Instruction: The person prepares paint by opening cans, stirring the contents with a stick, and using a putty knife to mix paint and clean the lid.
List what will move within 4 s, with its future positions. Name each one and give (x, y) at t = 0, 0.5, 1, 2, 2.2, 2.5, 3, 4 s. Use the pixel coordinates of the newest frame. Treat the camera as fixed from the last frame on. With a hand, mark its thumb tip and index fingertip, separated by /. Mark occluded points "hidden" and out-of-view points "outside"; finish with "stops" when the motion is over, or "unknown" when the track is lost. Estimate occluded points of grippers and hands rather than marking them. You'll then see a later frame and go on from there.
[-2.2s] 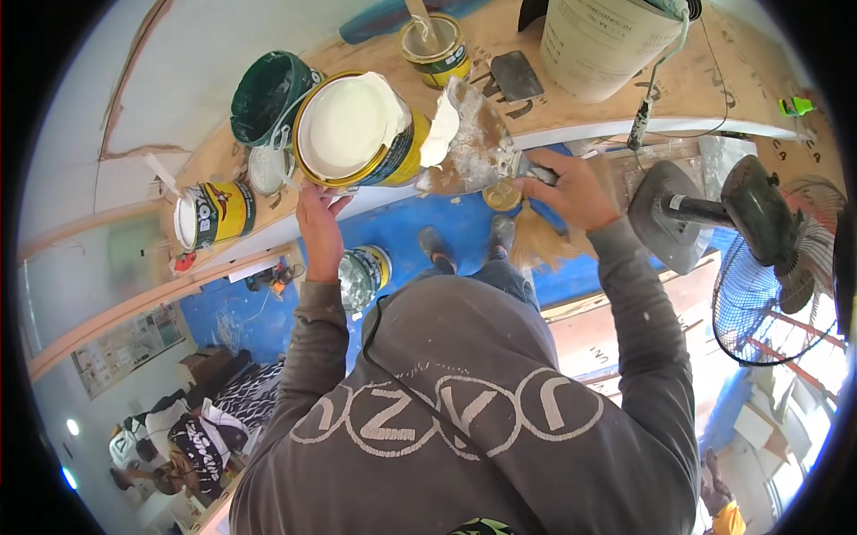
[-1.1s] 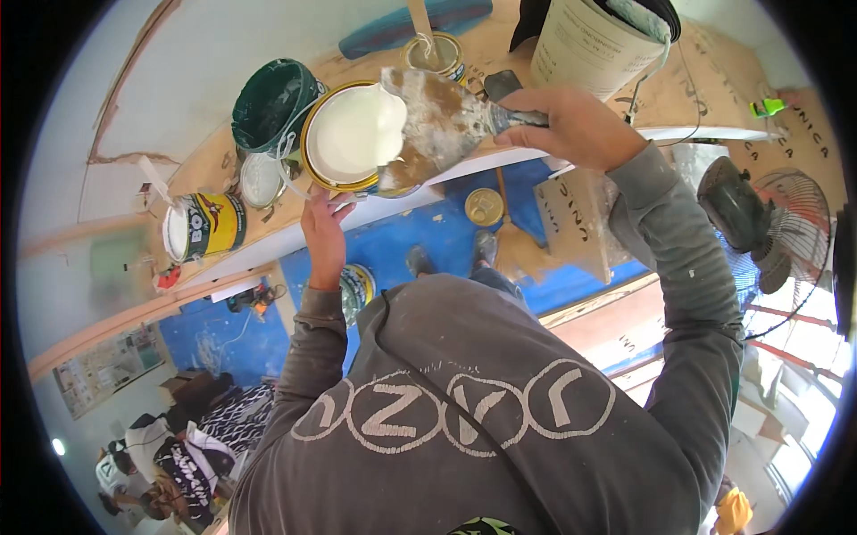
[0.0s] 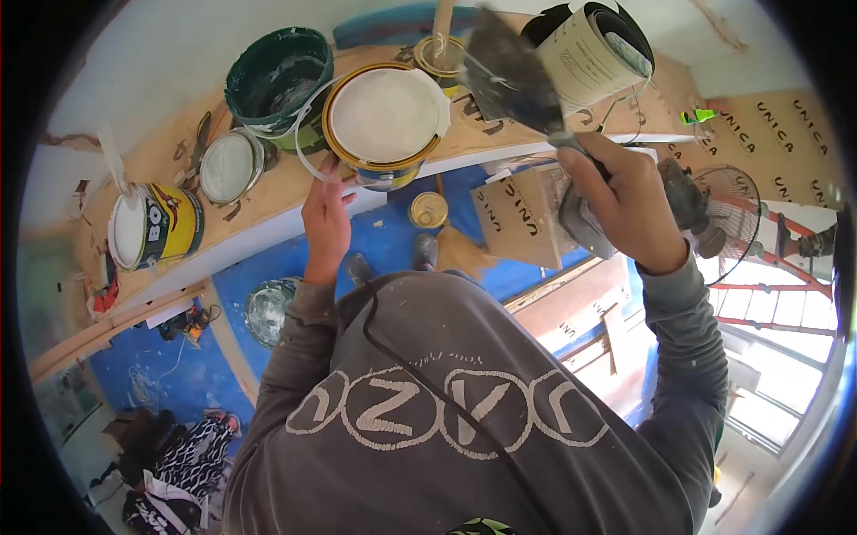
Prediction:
wide metal putty knife: (525, 91) (509, 155) (490, 142) (447, 120) (462, 184) (490, 174) (442, 152) (450, 81)
left hand: (333, 175)/(334, 153) (327, 179)/(329, 159) (348, 188)/(349, 163) (329, 189)/(334, 169) (326, 188)/(330, 169) (314, 192)/(317, 176) (309, 191)/(324, 188) (312, 191)/(326, 188)
right hand: (568, 157)/(577, 172) (535, 211)/(528, 236) (494, 197)/(492, 223) (512, 151)/(496, 119) (532, 195)/(503, 164) (552, 203)/(539, 166) (469, 181)/(468, 156) (499, 100)/(488, 69)

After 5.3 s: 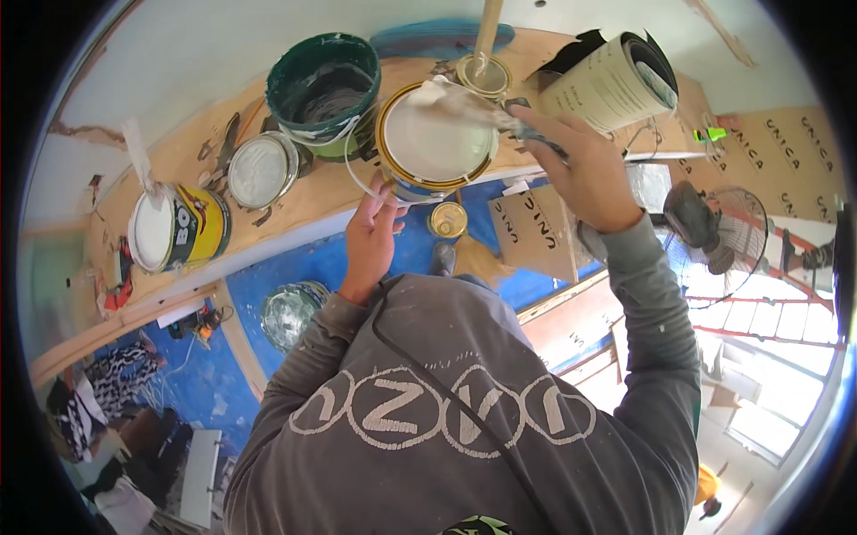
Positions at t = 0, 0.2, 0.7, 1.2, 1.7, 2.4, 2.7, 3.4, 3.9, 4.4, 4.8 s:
wide metal putty knife: (475, 111) (518, 127) (565, 127) (510, 231) (553, 187) (545, 160) (540, 161) (512, 87) (520, 196) (546, 146) (495, 177)
left hand: (392, 198)/(380, 172) (390, 199)/(380, 173) (390, 198)/(380, 172) (392, 198)/(378, 173) (389, 196)/(380, 172) (397, 201)/(397, 175) (394, 201)/(396, 174) (390, 196)/(386, 172) (379, 196)/(375, 175) (383, 200)/(378, 179) (364, 217)/(362, 198)
right hand: (539, 144)/(525, 120) (553, 173)/(546, 186) (594, 185)/(586, 175) (573, 256)/(562, 225) (567, 250)/(548, 238) (550, 212)/(541, 198) (538, 224)/(552, 193) (550, 139)/(549, 107) (583, 204)/(556, 188) (581, 208)/(583, 171) (552, 207)/(558, 183)

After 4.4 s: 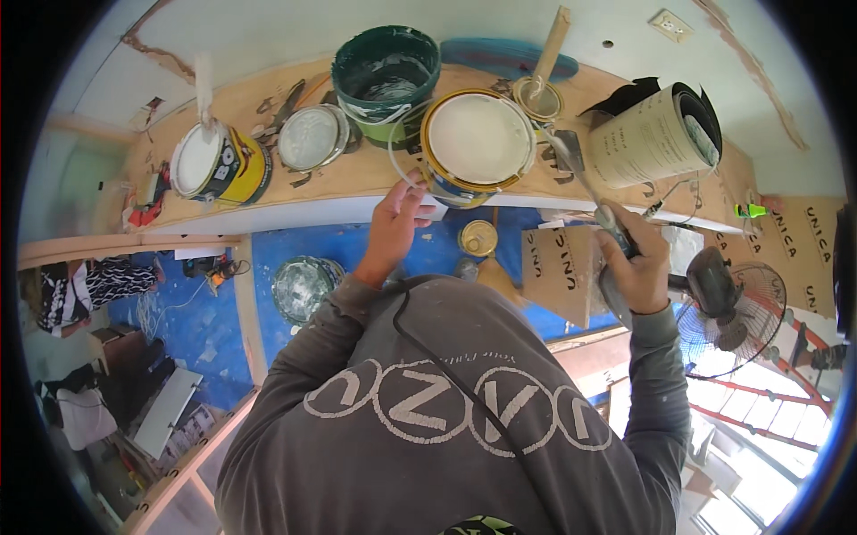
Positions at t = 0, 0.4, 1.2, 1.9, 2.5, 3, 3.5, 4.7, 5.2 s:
wide metal putty knife: (578, 171) (524, 192) (566, 196) (527, 152) (600, 173) (528, 205) (508, 169) (545, 148) (615, 215)
left hand: (416, 190)/(417, 171) (394, 202)/(398, 186) (391, 204)/(391, 189) (403, 203)/(398, 189) (395, 209)/(390, 195) (398, 198)/(396, 191) (381, 206)/(380, 194) (382, 179)/(391, 170) (378, 196)/(392, 185)
right hand: (601, 239)/(610, 203) (573, 234)/(584, 211) (580, 239)/(592, 215) (555, 193)/(558, 166) (590, 209)/(596, 197) (569, 225)/(549, 240) (540, 171)/(528, 195) (589, 206)/(572, 167) (623, 269)/(635, 235)

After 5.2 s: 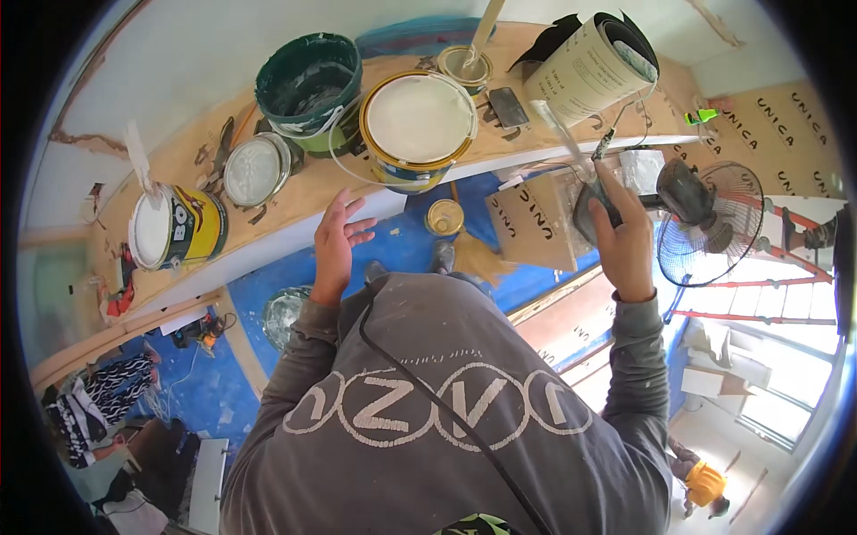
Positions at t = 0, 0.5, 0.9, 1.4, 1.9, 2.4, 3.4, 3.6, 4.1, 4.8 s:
wide metal putty knife: (573, 154) (566, 138) (562, 141) (474, 160) (563, 135) (500, 146) (488, 149) hidden hidden hidden
yellow and green paint can with white plastic handle: (416, 130) (416, 130) (416, 130) (416, 130) (416, 130) (421, 128) (419, 127) (419, 127) (432, 140) (477, 131)
left hand: (337, 205)/(347, 191) (329, 218)/(338, 201) (327, 183)/(330, 165) (330, 179)/(333, 161) (336, 158)/(339, 142) (406, 118)/(387, 95) (232, 224)/(239, 216) (271, 211)/(280, 203) (336, 183)/(346, 177) (398, 110)/(428, 114)
right hand: (597, 203)/(598, 167) (577, 189)/(567, 191) (558, 189)/(557, 179) (549, 162)/(522, 144) (565, 175)/(563, 177) (508, 181)/(514, 179) (513, 104)/(512, 98) (360, 123)/(371, 77) (447, 90)/(452, 101) (440, 23)/(485, 39)

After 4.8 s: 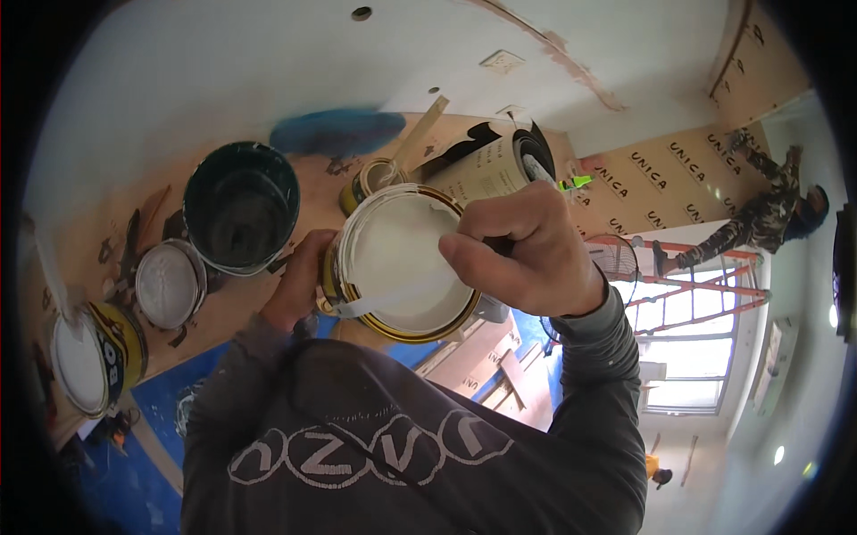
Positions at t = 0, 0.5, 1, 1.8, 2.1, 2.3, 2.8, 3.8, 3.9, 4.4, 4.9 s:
yellow and green paint can with white plastic handle: (404, 263) (385, 247) (367, 232) (357, 224) (354, 226) (350, 226) (350, 227) (351, 225) (350, 226) (360, 224) (390, 217)
left hand: (324, 235)/(349, 235) (324, 239)/(356, 247) (341, 275)/(362, 267) (367, 270)/(401, 272) (370, 273)/(405, 274) (367, 278)/(403, 274) (368, 283)/(402, 274) (366, 275)/(405, 272) (364, 274)/(402, 272) (366, 278)/(397, 276) (329, 250)/(374, 274)
right hand: (454, 248)/(490, 271) (340, 176)/(382, 207) (270, 159)/(304, 185) (263, 134)/(288, 172) (266, 127)/(282, 171) (264, 126)/(281, 170) (253, 128)/(282, 174) (273, 107)/(260, 156) (273, 107)/(269, 157) (319, 93)/(335, 150) (451, 69)/(403, 39)

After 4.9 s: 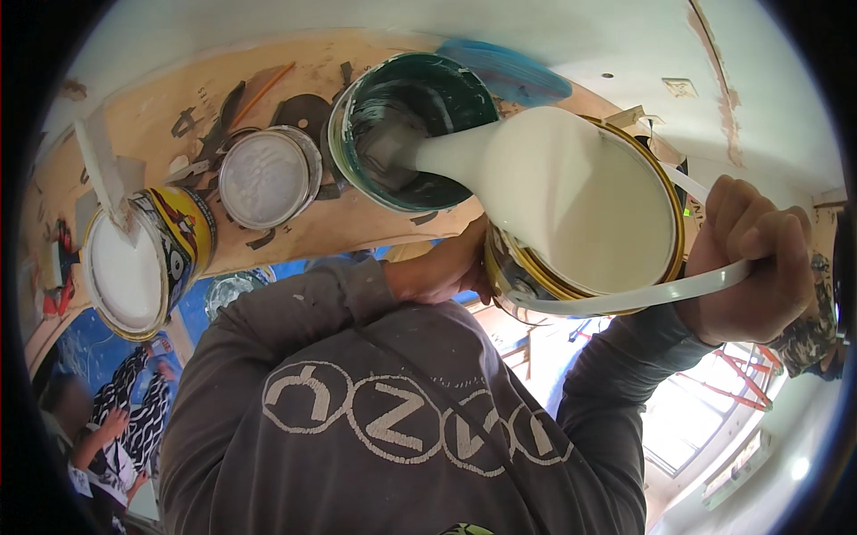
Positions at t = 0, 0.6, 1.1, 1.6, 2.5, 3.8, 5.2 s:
yellow and green paint can with white plastic handle: (584, 221) (582, 218) (587, 220) (603, 237) (598, 239) (598, 226) (568, 246)
left hand: (488, 208)/(520, 248) (466, 210)/(499, 239) (472, 231)/(481, 209) (489, 244)/(490, 205) (489, 254)/(496, 214) (505, 268)/(509, 227) (472, 275)/(487, 261)
right hand: (774, 241)/(785, 220) (818, 224)/(797, 260) unknown

